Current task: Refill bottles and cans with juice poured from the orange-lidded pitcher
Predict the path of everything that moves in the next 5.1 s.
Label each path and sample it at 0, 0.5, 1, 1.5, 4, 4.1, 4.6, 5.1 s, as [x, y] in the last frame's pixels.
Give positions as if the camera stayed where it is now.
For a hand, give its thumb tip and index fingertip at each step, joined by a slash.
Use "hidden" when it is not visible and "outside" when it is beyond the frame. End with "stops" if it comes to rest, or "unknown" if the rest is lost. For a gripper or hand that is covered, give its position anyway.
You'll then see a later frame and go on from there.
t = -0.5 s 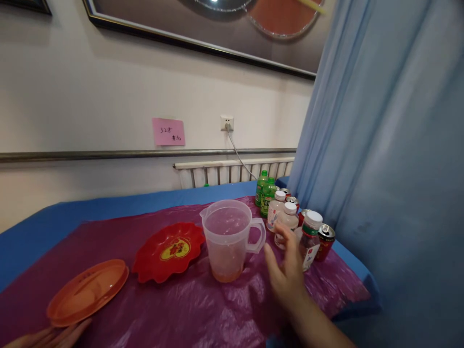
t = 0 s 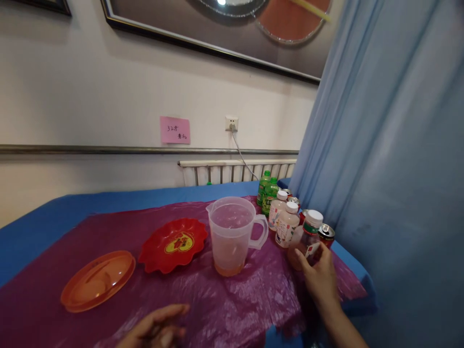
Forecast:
clear bottle with green neck band: [305, 243] [309, 276] [281, 304] [275, 292] [234, 188] [236, 188] [237, 193] [249, 198]
white cap of green-banded bottle: [314, 217] [314, 221] [265, 265] [256, 254] hidden hidden hidden hidden
right hand: [299, 250]/[316, 240] [309, 277]/[313, 257] [287, 331]/[274, 276] [278, 310]/[279, 270] [243, 196]/[226, 208] [245, 196]/[229, 205] [248, 197]/[230, 204] [258, 209]/[252, 190]

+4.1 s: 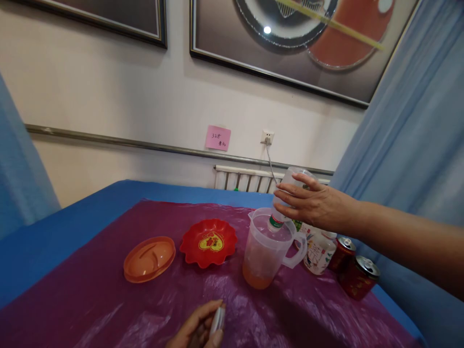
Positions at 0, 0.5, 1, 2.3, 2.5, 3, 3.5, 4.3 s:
clear bottle with green neck band: [288, 196] [287, 201] [295, 208] [223, 283] [223, 285] [221, 289] [225, 285] [223, 294]
white cap of green-banded bottle: hidden hidden hidden [215, 242] [216, 243] [219, 252] [219, 246] [222, 251]
right hand: [295, 205]/[278, 211] [296, 207]/[277, 210] [304, 221]/[299, 201] [222, 309]/[229, 267] [222, 314]/[228, 270] [219, 320]/[225, 273] [224, 313]/[232, 269] [224, 326]/[227, 275]

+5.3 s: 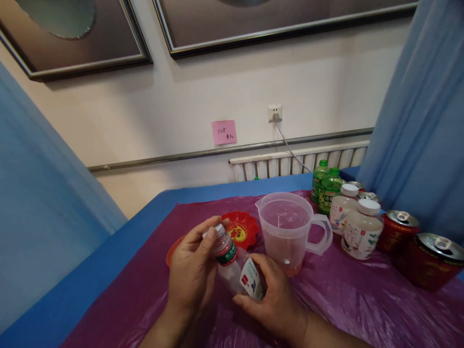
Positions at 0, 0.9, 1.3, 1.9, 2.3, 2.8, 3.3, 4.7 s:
clear bottle with green neck band: [239, 272] [237, 287] [241, 274] [237, 293] [240, 274] [241, 276] [240, 280] [240, 290]
white cap of green-banded bottle: [215, 232] [215, 244] [216, 238] [213, 242] [213, 230] [217, 237] [218, 240] [216, 249]
left hand: [219, 229]/[216, 220] [219, 248]/[224, 239] [225, 242]/[221, 231] [216, 247]/[220, 234] [216, 234]/[214, 224] [219, 241]/[219, 228] [219, 248]/[222, 232] [226, 260]/[216, 233]
right hand: [239, 298]/[243, 263] [238, 313]/[241, 277] [241, 296]/[244, 261] [243, 315]/[239, 278] [242, 298]/[243, 263] [241, 301]/[243, 264] [240, 305]/[241, 265] [240, 312]/[241, 272]

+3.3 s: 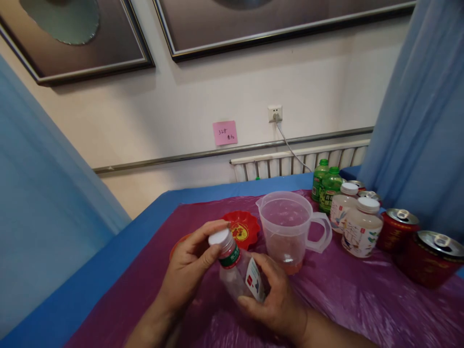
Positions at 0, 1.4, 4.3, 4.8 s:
clear bottle with green neck band: [241, 276] [239, 277] [171, 201] [171, 201]
white cap of green-banded bottle: [220, 238] [217, 249] [163, 183] [163, 183]
tea bottle with yellow-green illustrated label: [361, 228] [361, 228] [363, 230] [332, 319]
white tea bottle cap: [368, 204] [368, 204] [375, 202] [316, 284]
left hand: [221, 244]/[223, 229] [227, 256]/[218, 231] unknown
right hand: [242, 300]/[242, 262] [241, 306]/[242, 268] [351, 230]/[372, 227] outside/[311, 278]

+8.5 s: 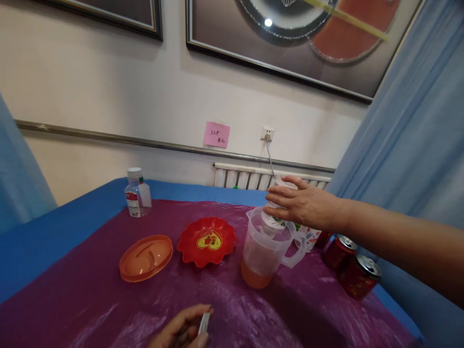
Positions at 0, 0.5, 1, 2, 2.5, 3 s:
tea bottle with yellow-green illustrated label: [279, 206] [288, 200] [312, 205] [217, 296] [219, 306] [217, 307]
white tea bottle cap: hidden hidden [213, 292] [218, 275] [233, 275] [236, 266]
right hand: [281, 210]/[268, 212] [294, 207]/[278, 194] [311, 208]/[311, 200] [222, 315]/[234, 271] [220, 326]/[232, 274] [225, 341]/[226, 277]

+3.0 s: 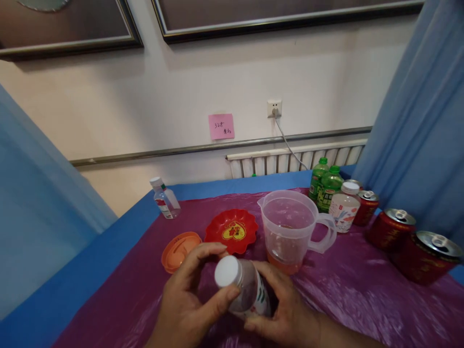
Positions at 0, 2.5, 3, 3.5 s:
tea bottle with yellow-green illustrated label: [246, 290] [151, 212] stops
white tea bottle cap: [228, 272] [139, 195] stops
tea bottle with pink illustrated label: [344, 208] [344, 208] [341, 205] [358, 311]
right hand: [244, 333]/[241, 270] [339, 213]/[360, 206] [330, 207]/[344, 207] outside/[334, 269]

